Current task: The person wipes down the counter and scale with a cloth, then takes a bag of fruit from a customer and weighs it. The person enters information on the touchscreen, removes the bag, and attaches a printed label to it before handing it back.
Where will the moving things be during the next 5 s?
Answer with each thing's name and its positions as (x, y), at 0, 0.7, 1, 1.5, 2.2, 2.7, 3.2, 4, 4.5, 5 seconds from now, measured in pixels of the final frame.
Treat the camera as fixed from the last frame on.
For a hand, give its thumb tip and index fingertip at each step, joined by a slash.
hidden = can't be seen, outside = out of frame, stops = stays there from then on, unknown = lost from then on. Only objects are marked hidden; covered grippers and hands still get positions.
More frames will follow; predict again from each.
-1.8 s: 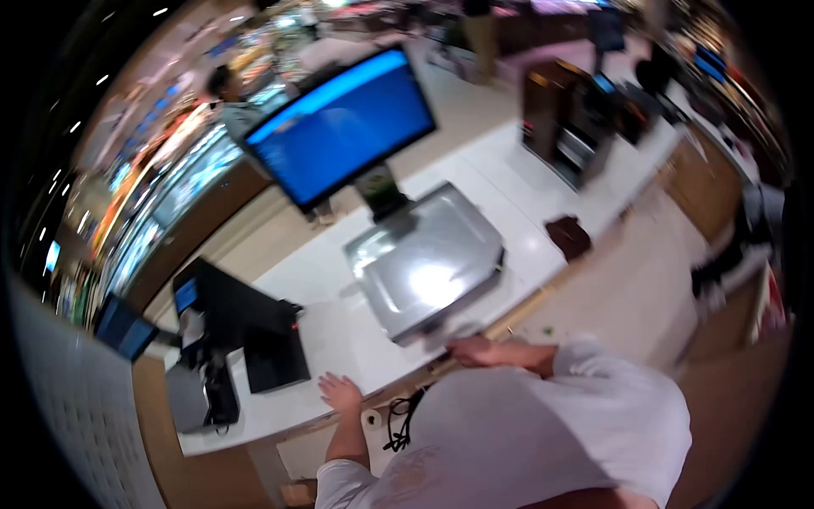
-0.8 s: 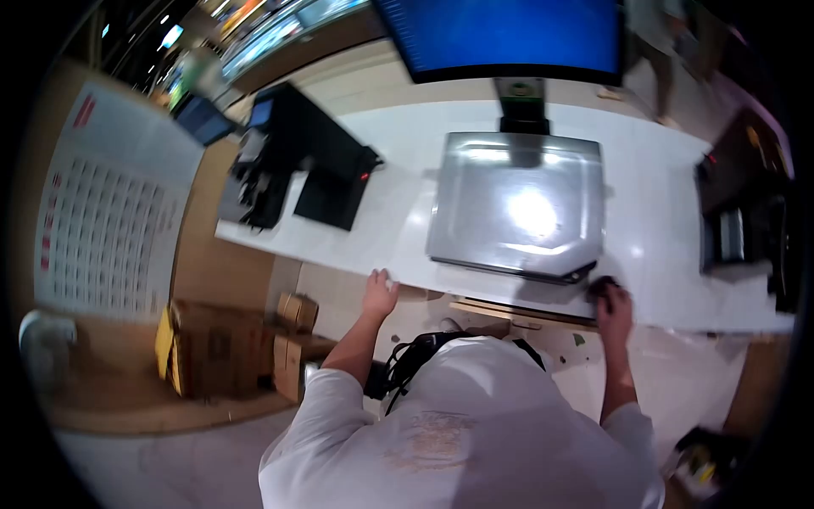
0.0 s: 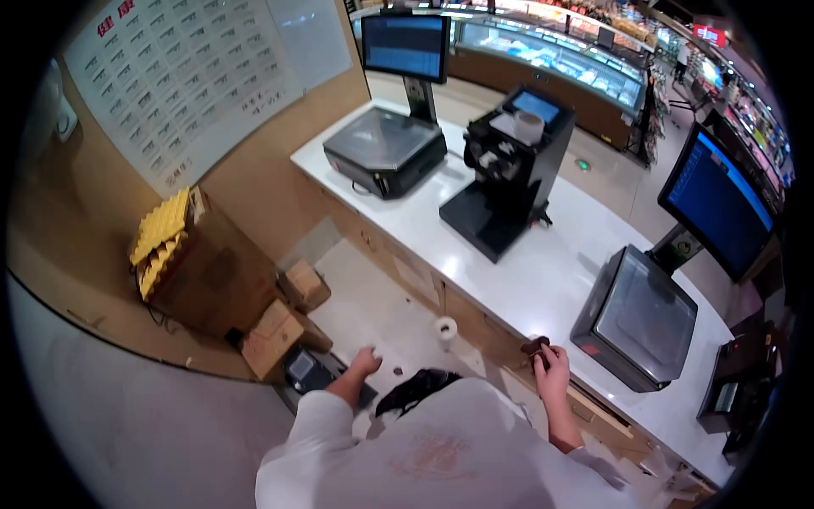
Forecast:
dark brown cloth: (537, 349) (568, 264) (572, 236) (578, 208) (596, 177) (597, 196) (547, 282) (512, 314) (554, 349) (545, 295)
left hand: (382, 358)/(372, 346) (424, 293)/(423, 292) (530, 288)/(526, 285) (533, 286)/(542, 272) (530, 286)/(542, 272) (534, 287)/(544, 272) (521, 289)/(529, 278) (514, 282)/(511, 282) (526, 354)/(547, 347) (481, 292)/(491, 279)
right hand: (540, 356)/(545, 345) (555, 273)/(565, 270) (551, 254)/(559, 246) (559, 230)/(566, 222) (587, 188)/(591, 188) (579, 208)/(583, 204) (519, 291)/(529, 283) (537, 316)/(512, 300) (555, 320)/(548, 310) (525, 306)/(542, 295)

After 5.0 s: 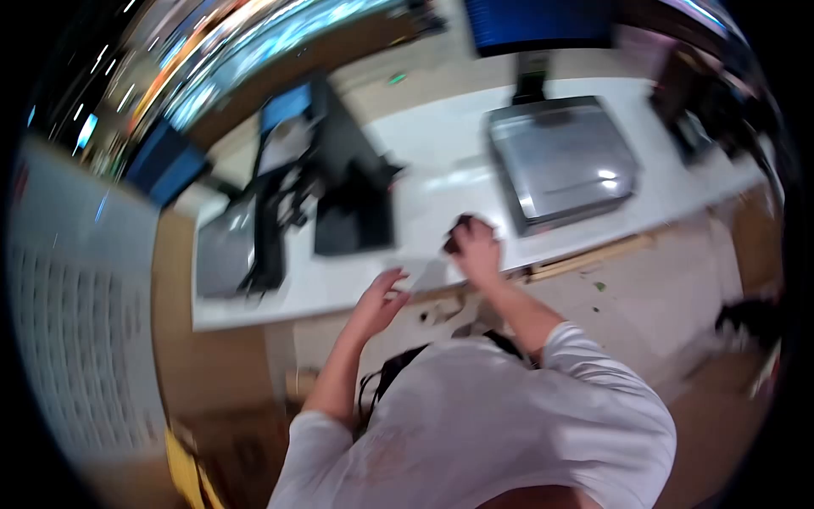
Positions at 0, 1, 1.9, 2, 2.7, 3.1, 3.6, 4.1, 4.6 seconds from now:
dark brown cloth: (462, 234) (342, 284) (274, 304) (299, 281) (269, 309) (217, 320) (192, 320) (201, 311) (209, 305)
left hand: (406, 295)/(404, 274) (264, 343)/(268, 339) (243, 347)/(249, 345) (245, 346)/(250, 344) (237, 331)/(242, 331) (201, 334)/(205, 338) (183, 343)/(188, 345) (179, 343)/(184, 346) (181, 329)/(185, 333)
right hand: (456, 252)/(461, 229) (342, 293)/(340, 274) (280, 308)/(273, 298) (300, 286)/(294, 270) (271, 318)/(268, 298) (221, 331)/(215, 315) (195, 321)/(191, 317) (202, 318)/(200, 316) (210, 312)/(208, 307)

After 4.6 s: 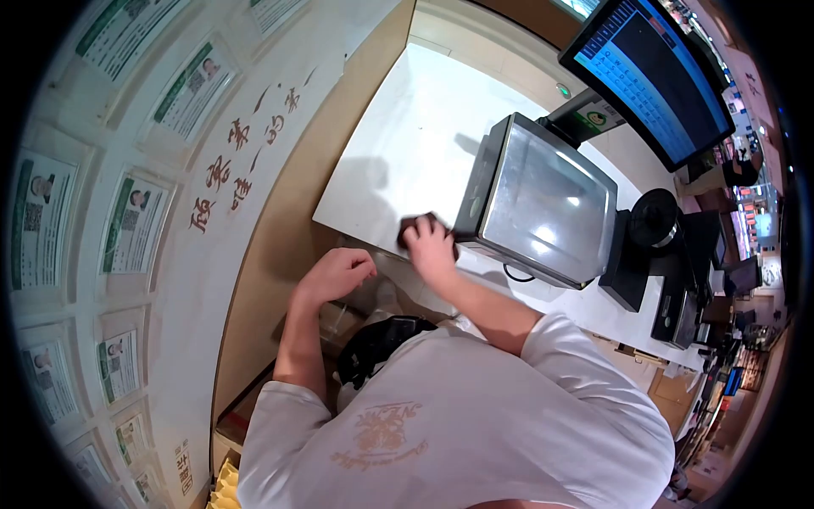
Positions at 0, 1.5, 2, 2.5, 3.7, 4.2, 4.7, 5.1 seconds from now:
dark brown cloth: (421, 233) (406, 66) (422, 53) (378, 125) (622, 284) (583, 324) (600, 342) (645, 343)
left hand: (369, 264)/(369, 274) (382, 189)/(374, 188) (382, 188)/(374, 186) (373, 181)/(364, 180) (459, 271)/(456, 273) (493, 320)/(489, 324) (561, 320)/(555, 321) (584, 338)/(578, 340)
right hand: (414, 245)/(411, 232) (413, 73)/(403, 61) (420, 63)/(419, 51) (379, 148)/(370, 129) (622, 291)/(628, 274) (585, 331)/(584, 317) (599, 351)/(601, 337) (639, 348)/(642, 343)

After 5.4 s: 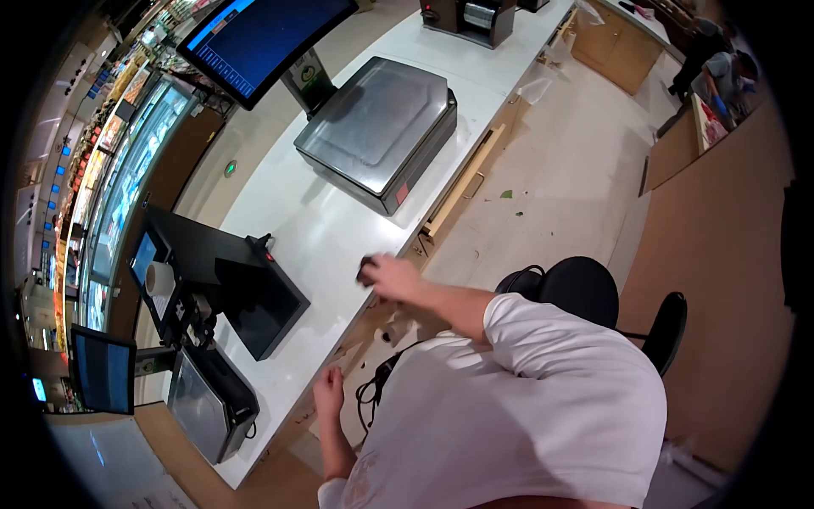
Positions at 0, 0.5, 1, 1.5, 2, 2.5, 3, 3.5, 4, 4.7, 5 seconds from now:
dark brown cloth: (368, 271) (466, 159) (454, 153) (539, 58) (474, 68) (452, 68) (363, 48) (367, 61) (426, 40) (408, 40) (363, 46)
left hand: (336, 367)/(337, 369) (355, 300)/(358, 299) (393, 182)/(400, 182) (490, 108)/(492, 110) (504, 92)/(501, 94) (480, 91)/(462, 81) stops
right hand: (377, 284)/(370, 271) (470, 156)/(473, 145) (463, 166)/(454, 149) (539, 59)/(539, 52) (480, 70)/(473, 67) (461, 70)/(449, 65) (365, 48)/(357, 48) (380, 62)/(368, 65) (422, 42)/(429, 32) (406, 39)/(411, 31) (366, 45)/(360, 41)

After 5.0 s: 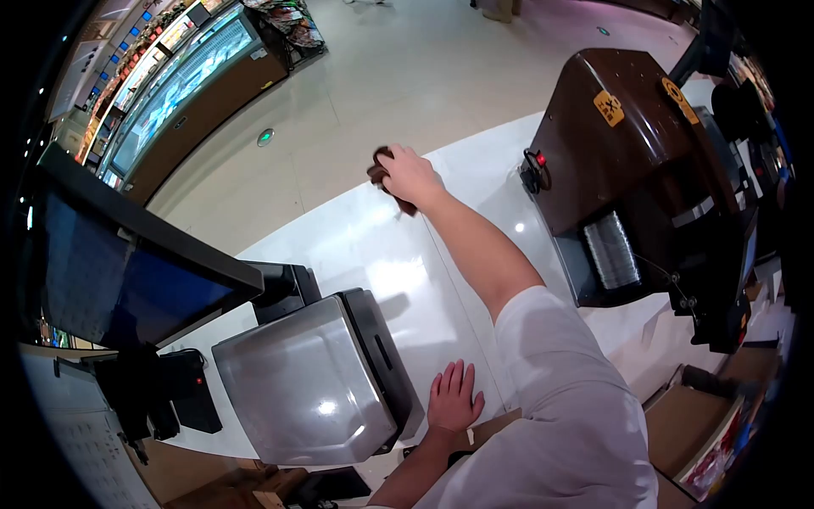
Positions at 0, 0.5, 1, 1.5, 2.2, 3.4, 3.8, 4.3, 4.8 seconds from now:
dark brown cloth: (388, 174) (509, 264) (641, 342) (492, 447) (687, 240) (680, 304) (646, 192) (604, 131) (583, 97)
left hand: (478, 394)/(469, 367) (480, 395)/(471, 366) (481, 398)/(473, 372) (479, 396)/(472, 371) (490, 385)/(469, 371) (545, 396)/(521, 392) (691, 319)/(676, 317) (669, 240)/(662, 217) (668, 249)/(660, 224)
right hand: (393, 176)/(391, 158) (504, 276)/(527, 250) (642, 347)/(651, 330) (503, 453)/(489, 442) (691, 247)/(690, 227) (687, 300)/(675, 302) (651, 197)/(642, 188) (613, 137)/(600, 129) (590, 103)/(579, 88)

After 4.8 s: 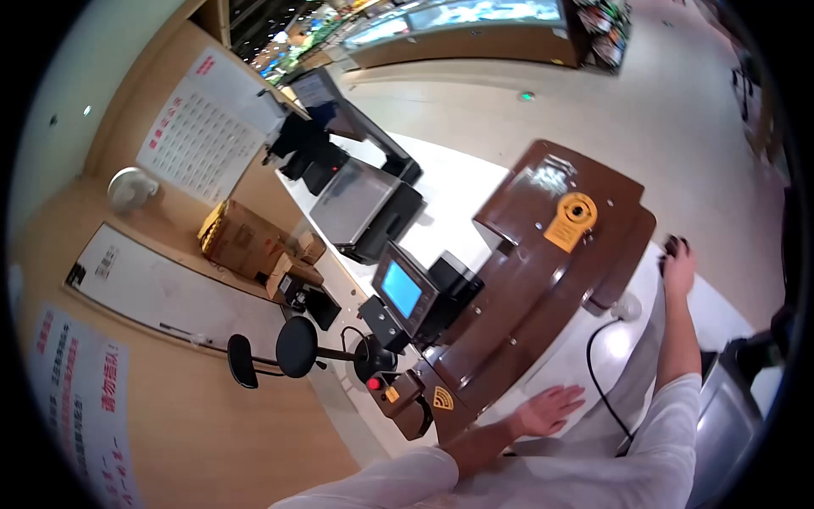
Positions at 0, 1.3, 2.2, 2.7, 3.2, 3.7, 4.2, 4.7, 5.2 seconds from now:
dark brown cloth: (672, 251) (584, 395) (519, 462) outside outside (529, 506) outside (531, 484) outside
left hand: (561, 423)/(583, 398) (535, 461)/(552, 456) (539, 435)/(545, 433) (514, 490)/(512, 485) (507, 466)/(524, 450) (509, 450)/(529, 440) (513, 478)/(517, 470) (462, 467)/(466, 459) (418, 469)/(421, 461)
right hand: (672, 261)/(678, 241) (588, 388)/(596, 388) (517, 470)/(526, 453) outside outside outside/(522, 504) outside (526, 491)/(531, 483) outside

